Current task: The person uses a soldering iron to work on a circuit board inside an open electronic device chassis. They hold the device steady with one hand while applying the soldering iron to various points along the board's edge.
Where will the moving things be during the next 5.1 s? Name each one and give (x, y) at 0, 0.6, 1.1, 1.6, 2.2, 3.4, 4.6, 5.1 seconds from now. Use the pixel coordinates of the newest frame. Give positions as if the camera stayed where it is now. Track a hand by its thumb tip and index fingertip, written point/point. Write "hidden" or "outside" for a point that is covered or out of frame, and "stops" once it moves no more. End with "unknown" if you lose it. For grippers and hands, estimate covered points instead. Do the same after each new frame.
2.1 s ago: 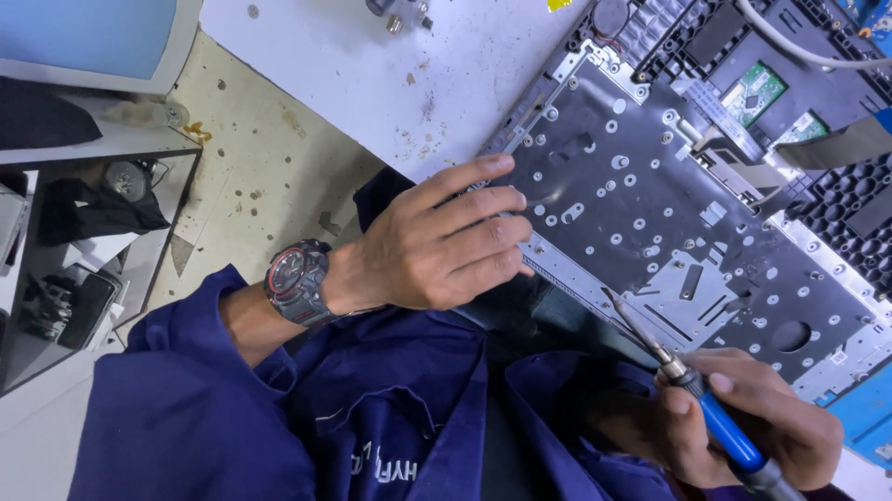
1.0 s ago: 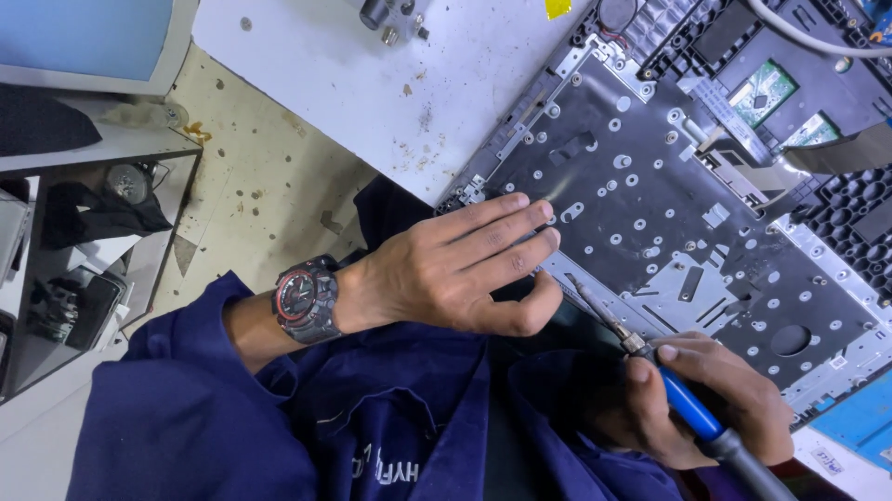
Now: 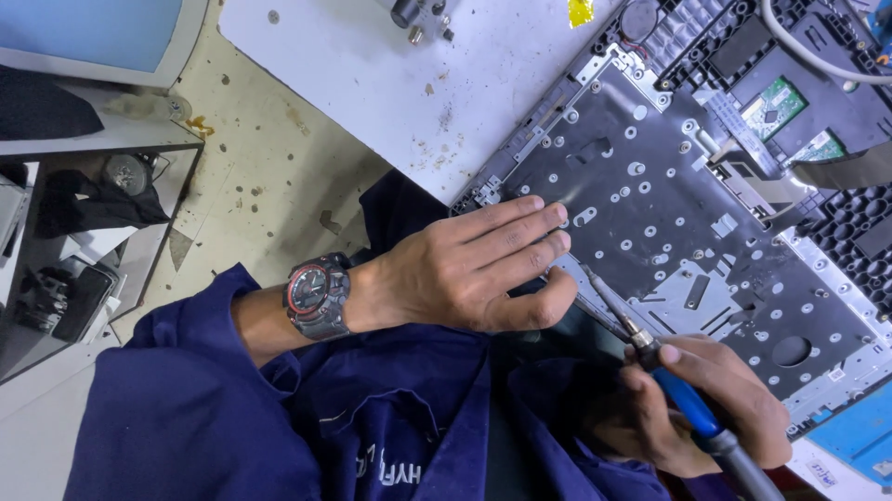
left hand: (565, 270)/(562, 280) (573, 291)/(566, 291) (566, 275)/(562, 293) stops
right hand: (632, 370)/(669, 352) (617, 362)/(668, 368) (619, 366)/(659, 362) (613, 358)/(657, 359) stops

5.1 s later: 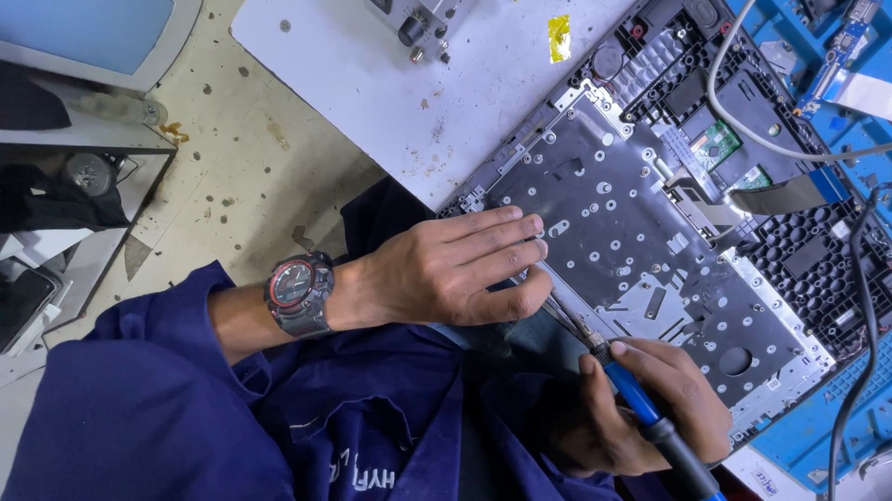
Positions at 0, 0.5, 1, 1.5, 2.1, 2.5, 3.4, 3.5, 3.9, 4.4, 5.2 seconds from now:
blue and black soldering iron: (629, 388) (628, 389) (633, 390) (679, 402) (684, 402) (690, 406) (694, 426) (689, 427) (675, 405) (654, 394) (647, 393)
left hand: (541, 267)/(536, 280) (541, 264)/(535, 281) (547, 265)/(539, 276) (547, 268)/(548, 278) (555, 267)/(552, 271) (565, 270)/(573, 285) (548, 272)/(555, 277) (550, 273)/(549, 278) (541, 272)/(550, 276) (547, 281)/(552, 275) (551, 274)/(543, 285)
right hand: (581, 352)/(619, 350) (581, 353)/(618, 347) (586, 351)/(623, 347) (651, 365)/(682, 370) (653, 365)/(687, 369) (660, 368)/(691, 370) (660, 392)/(700, 394) (656, 393)/(695, 396) (621, 372)/(658, 359) (607, 363)/(642, 350) (598, 356)/(628, 350)

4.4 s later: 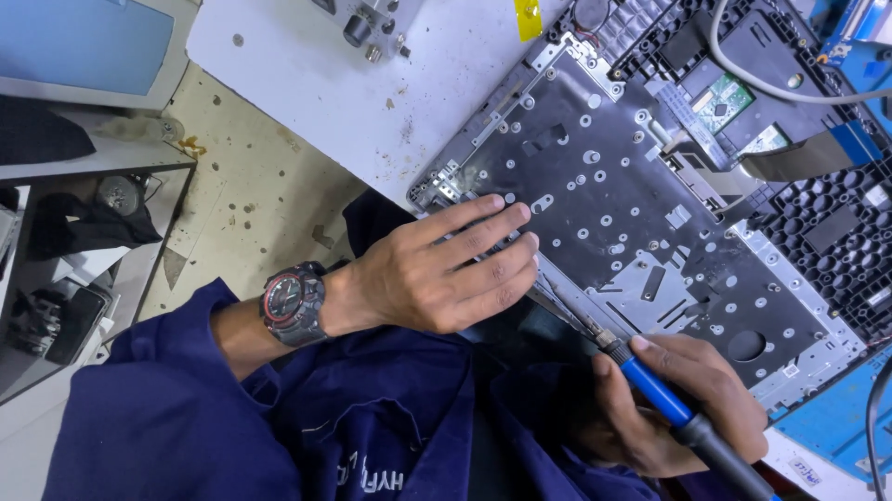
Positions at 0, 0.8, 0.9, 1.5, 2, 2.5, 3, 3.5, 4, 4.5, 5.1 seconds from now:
blue and black soldering iron: (651, 388) (644, 387) (643, 387) (646, 388) (644, 385) (644, 386) (646, 385) (646, 387) (647, 388) (683, 394) (716, 437)
left hand: (528, 270)/(536, 262) (531, 262)/(524, 273) (534, 263)/(524, 272) (532, 259)/(523, 269) (530, 264)/(522, 272) (530, 262)/(522, 270) (530, 262)/(522, 269) (530, 260)/(523, 268) (526, 258)/(521, 267) (534, 263)/(539, 272) (535, 291)/(549, 263)
right hand: (601, 354)/(638, 341) (592, 347)/(624, 340) (594, 346)/(626, 339) (598, 349)/(633, 342) (595, 351)/(630, 339) (595, 348)/(628, 339) (596, 347)/(630, 339) (599, 348)/(632, 338) (602, 348)/(634, 336) (644, 356)/(671, 347) (679, 400)/(715, 384)

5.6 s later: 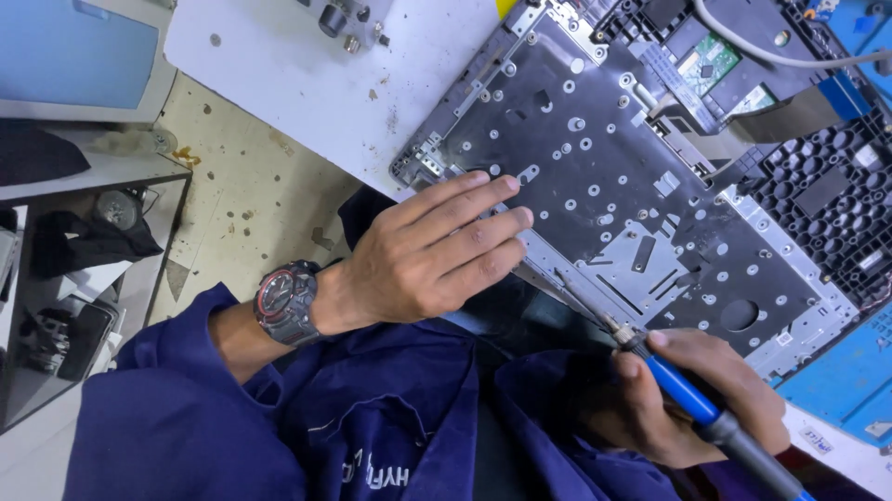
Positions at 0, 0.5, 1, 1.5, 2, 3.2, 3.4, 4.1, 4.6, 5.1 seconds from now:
blue and black soldering iron: (675, 385) (655, 376) (652, 375) (653, 378) (648, 378) (689, 364) (690, 374) (694, 454) (688, 438) (680, 431)
left hand: (521, 242)/(524, 243) (535, 258)/(538, 250) (530, 250)/(536, 246) (534, 246)/(535, 246) (535, 247)/(534, 249) (493, 241)/(531, 244) (485, 244)/(536, 248) (527, 309)/(551, 300) (528, 285)/(549, 275) (521, 278)/(545, 273)
right hand: (628, 348)/(662, 335) (609, 340)/(638, 329) (606, 333)/(634, 330) (604, 336)/(637, 332) (605, 337)/(633, 334) (622, 321)/(640, 309) (618, 328)/(637, 316) (621, 397)/(654, 394) (619, 384)/(649, 384) (612, 380)/(641, 380)

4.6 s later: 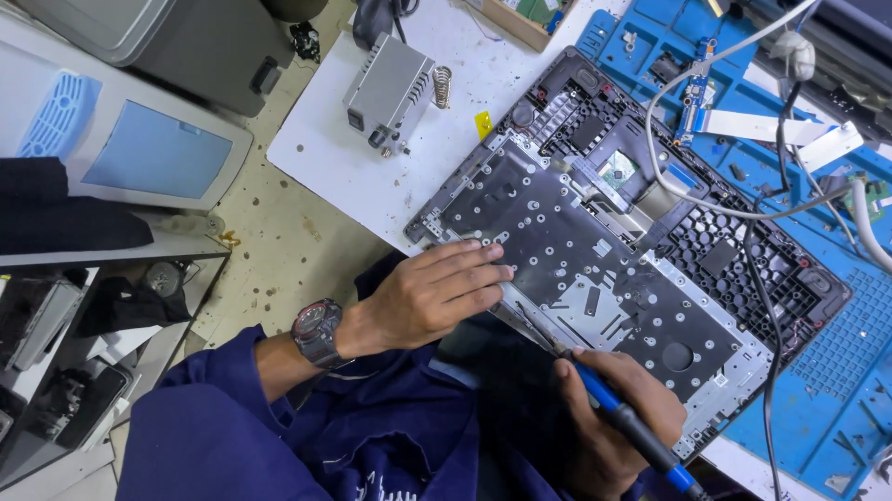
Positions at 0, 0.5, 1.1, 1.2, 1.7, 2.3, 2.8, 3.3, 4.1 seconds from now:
blue and black soldering iron: (604, 397) (599, 393) (600, 397) (599, 396) (601, 398) (599, 398) (600, 398) (605, 399) (637, 410)
right hand: (556, 361)/(576, 360) (552, 360)/(572, 359) (556, 358)/(575, 356) (555, 358)/(575, 355) (553, 359)/(574, 356) (551, 358)/(573, 355) (552, 357)/(574, 355) (556, 359)/(580, 356) (604, 366)/(626, 365)

